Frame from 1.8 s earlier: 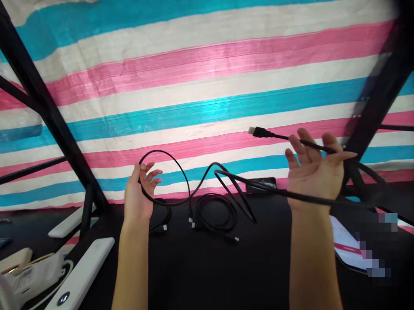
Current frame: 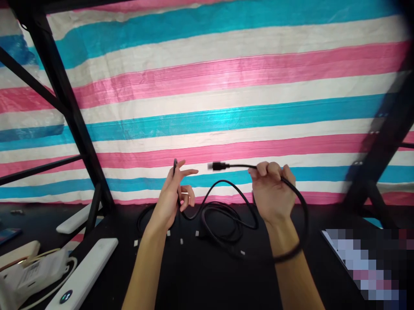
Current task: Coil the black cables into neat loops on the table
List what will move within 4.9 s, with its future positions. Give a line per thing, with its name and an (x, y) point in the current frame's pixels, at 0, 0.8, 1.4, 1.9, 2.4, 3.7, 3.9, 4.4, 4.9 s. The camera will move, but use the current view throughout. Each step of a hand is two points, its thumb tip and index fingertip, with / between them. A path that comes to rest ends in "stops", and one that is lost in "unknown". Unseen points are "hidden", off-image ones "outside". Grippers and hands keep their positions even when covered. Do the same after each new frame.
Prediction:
long black HDMI cable: (226, 183) (210, 196) (211, 197) (204, 195) (225, 191) (218, 209) (214, 208) (197, 207) (219, 192)
left hand: (182, 166)/(188, 160) (155, 164)/(156, 148) (182, 173)/(182, 158) (164, 171)/(168, 155) (189, 177)/(201, 179) (203, 179)/(203, 190) (182, 169)/(185, 180) (158, 162)/(160, 170) (210, 187)/(213, 192)
right hand: (285, 161)/(277, 183) (238, 200)/(232, 182) (237, 194)/(216, 198) (230, 196)/(218, 187) (244, 177)/(239, 165) (252, 172)/(250, 169) (295, 161)/(283, 162) (318, 162)/(308, 162) (250, 176)/(242, 174)

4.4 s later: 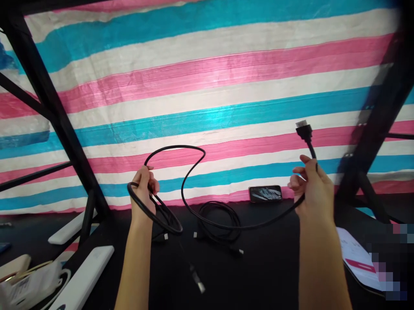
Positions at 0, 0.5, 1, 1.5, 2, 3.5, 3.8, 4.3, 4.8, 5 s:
long black HDMI cable: (191, 209) (213, 193) (222, 195) (207, 200) (213, 203) (200, 200) (197, 202) (210, 213) (214, 201) (213, 202)
left hand: (149, 165)/(152, 173) (202, 187)/(206, 192) (212, 190)/(215, 195) (187, 174)/(188, 183) (186, 172)/(189, 176) (162, 165)/(159, 184) (154, 165)/(155, 179) (206, 197)/(198, 208) (208, 185)/(202, 200) (200, 181)/(198, 192)
right hand: (309, 156)/(299, 157) (243, 174)/(236, 172) (228, 176)/(209, 181) (223, 196)/(220, 194) (228, 173)/(231, 190) (259, 162)/(248, 163) (254, 169)/(240, 172) (224, 183)/(224, 196) (221, 199)/(208, 184) (216, 208)/(206, 191)

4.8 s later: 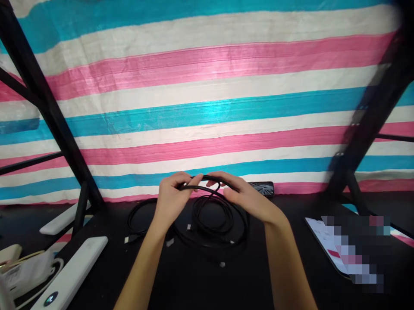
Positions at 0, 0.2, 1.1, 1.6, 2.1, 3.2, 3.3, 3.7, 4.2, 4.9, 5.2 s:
long black HDMI cable: (208, 194) (207, 194) (222, 166) (218, 168) (206, 199) (208, 199) (209, 198) (205, 201) (194, 212) (231, 221) (235, 221)
left hand: (203, 177)/(197, 192) (196, 174)/(193, 185) (190, 169)/(193, 167) (201, 170)/(208, 173) (205, 194)/(204, 199) (200, 186)/(198, 187) (198, 182)/(198, 181) (194, 183)/(198, 177) (169, 171)/(170, 164) (172, 191)/(173, 184) (173, 189)/(173, 188)
right hand: (215, 191)/(204, 177) (210, 200)/(201, 183) (258, 153)/(251, 151) (244, 159)/(235, 159) (210, 196)/(204, 176) (214, 182)/(213, 185) (214, 181)/(215, 183) (211, 183)/(207, 185) (255, 157)/(246, 162) (316, 150)/(304, 160) (310, 152)/(301, 164)

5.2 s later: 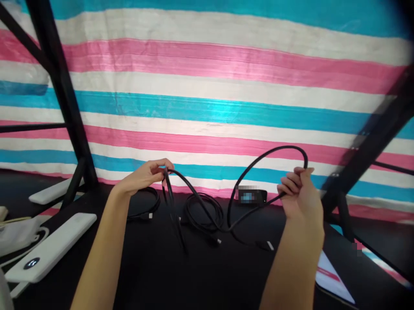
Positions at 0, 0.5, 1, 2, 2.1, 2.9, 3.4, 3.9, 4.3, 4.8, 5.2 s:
long black HDMI cable: (226, 215) (199, 208) (202, 204) (216, 210) (217, 210) (220, 201) (221, 187) (222, 190) (219, 184) (218, 194) (218, 202)
left hand: (172, 175)/(171, 174) (175, 157)/(174, 152) (187, 158)/(187, 156) (193, 160)/(187, 177) (191, 158)/(188, 176) (168, 144)/(178, 167) (166, 142)/(180, 161) (198, 157)/(198, 169) (192, 162)/(196, 165) (190, 158)/(195, 174) (207, 168)/(204, 179)
right hand: (309, 162)/(298, 172) (237, 178)/(233, 187) (215, 172)/(208, 181) (241, 176)/(238, 180) (238, 178)/(236, 182) (231, 184)/(225, 165) (261, 156)/(250, 156) (258, 154)/(247, 152) (263, 153)/(252, 149) (257, 164)/(246, 167) (225, 169)/(223, 151)

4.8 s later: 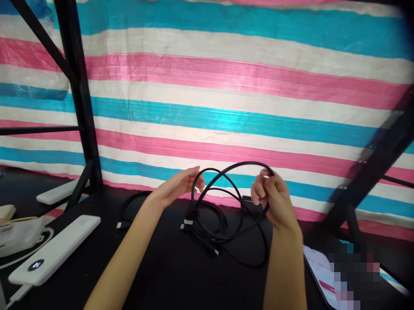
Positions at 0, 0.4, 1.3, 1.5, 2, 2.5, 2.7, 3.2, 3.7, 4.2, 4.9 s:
long black HDMI cable: (228, 202) (228, 211) (249, 215) (250, 228) (252, 221) (288, 198) (277, 200) (239, 200) (222, 205) (214, 204) (219, 226)
left hand: (199, 165)/(204, 181) (218, 176)/(214, 186) (220, 181)/(225, 187) (226, 182)/(238, 193) (232, 186)/(229, 172) (228, 207)/(233, 238) (230, 202)/(240, 219) (215, 185)/(219, 191) (210, 178)/(216, 185) (215, 187)/(208, 197) (211, 225)/(200, 232)
right hand: (267, 174)/(256, 176) (235, 178)/(232, 160) (287, 177)/(273, 188) (258, 188)/(257, 194) (252, 191)/(247, 190) (315, 181)/(318, 191) (301, 178)/(305, 191) (257, 179)/(255, 186) (238, 172)/(241, 191) (216, 176)/(220, 168) (220, 181)/(220, 206)

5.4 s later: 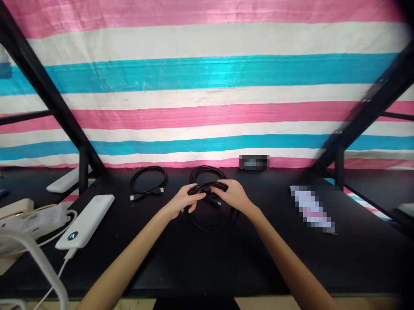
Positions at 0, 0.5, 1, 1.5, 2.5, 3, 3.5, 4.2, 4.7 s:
long black HDMI cable: (210, 205) (207, 216) (207, 223) (208, 224) (208, 227) stops
left hand: (208, 195)/(204, 195) (197, 197)/(198, 196) (197, 200)/(194, 197) (199, 199)/(200, 195) stops
right hand: (211, 187)/(212, 191) (213, 196)/(208, 192) (209, 199)/(205, 191) (210, 198)/(207, 194) (210, 202)/(206, 199) stops

